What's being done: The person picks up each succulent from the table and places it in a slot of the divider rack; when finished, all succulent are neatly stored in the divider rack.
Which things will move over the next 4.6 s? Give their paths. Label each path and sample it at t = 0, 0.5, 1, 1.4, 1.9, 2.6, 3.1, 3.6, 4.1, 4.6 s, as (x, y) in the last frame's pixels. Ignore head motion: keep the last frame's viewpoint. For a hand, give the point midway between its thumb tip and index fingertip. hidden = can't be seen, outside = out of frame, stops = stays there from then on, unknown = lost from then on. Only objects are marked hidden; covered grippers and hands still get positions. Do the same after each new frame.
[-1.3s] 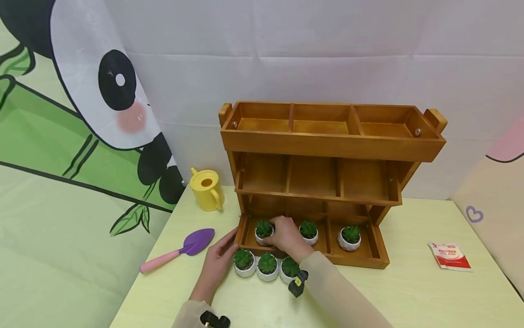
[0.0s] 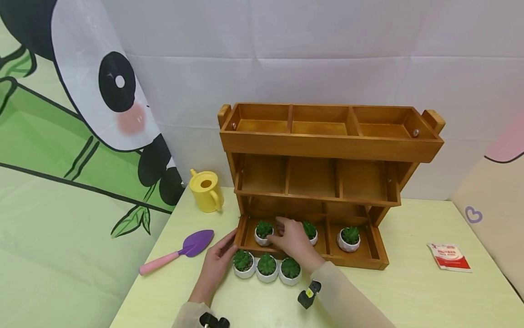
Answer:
right hand: (265, 226) (268, 230) (270, 237) (273, 244) (280, 253) (284, 261) (287, 266) (284, 268) stops

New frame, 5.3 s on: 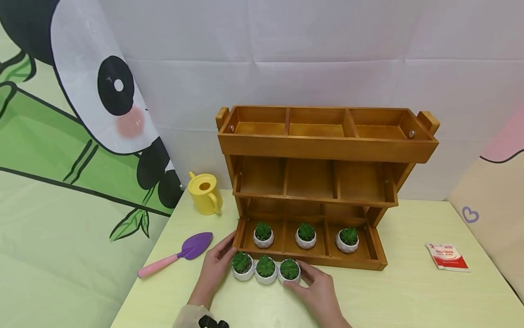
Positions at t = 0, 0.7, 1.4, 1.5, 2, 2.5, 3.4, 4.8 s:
small succulent in white pot: (289, 272) (291, 270) (291, 254) (290, 250) (281, 230) (273, 204) (262, 178) (257, 177)
right hand: (282, 269) (284, 268) (284, 253) (284, 250) (275, 230) (268, 205) (257, 178) (249, 180)

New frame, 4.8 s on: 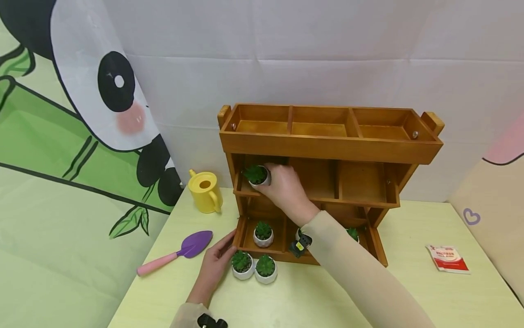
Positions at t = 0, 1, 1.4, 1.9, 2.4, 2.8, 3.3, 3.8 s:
right hand: (250, 179) (255, 185) (257, 186) (259, 187) (259, 182) (262, 186) (268, 199) (269, 221)

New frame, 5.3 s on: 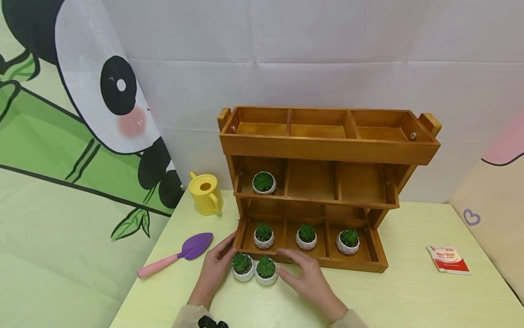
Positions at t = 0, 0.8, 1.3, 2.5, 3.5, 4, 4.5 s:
small succulent in white pot: (265, 271) (265, 271) (264, 272) (262, 273) (269, 274) (273, 275) (276, 270)
right hand: (269, 259) (263, 270) (259, 270) (252, 270) (259, 271) (262, 271) (266, 267)

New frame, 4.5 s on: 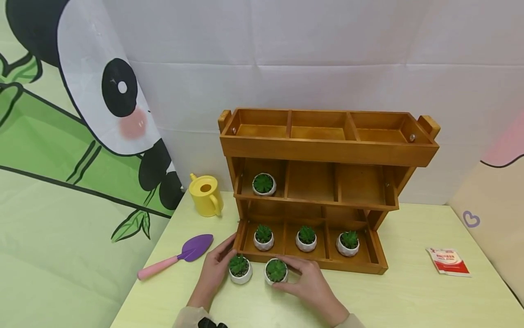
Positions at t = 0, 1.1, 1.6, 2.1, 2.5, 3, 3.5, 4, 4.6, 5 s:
small succulent in white pot: (276, 272) (286, 245) (294, 224) (301, 208) (308, 194) (316, 184) (313, 181) stops
right hand: (266, 269) (277, 244) (285, 224) (292, 209) (299, 195) (307, 184) (302, 181) stops

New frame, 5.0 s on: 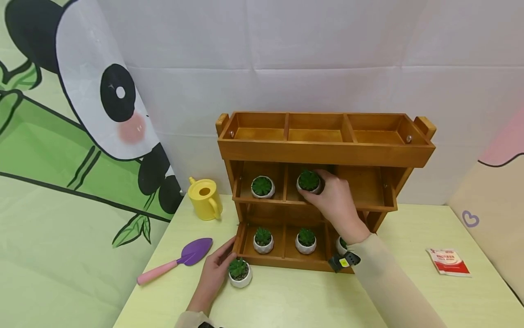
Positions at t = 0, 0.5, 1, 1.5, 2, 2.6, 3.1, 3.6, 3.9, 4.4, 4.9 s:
right hand: (298, 183) (299, 185) (299, 184) (299, 185) (299, 185) (305, 192) (314, 207) (312, 219) (306, 228) (291, 243) (284, 253)

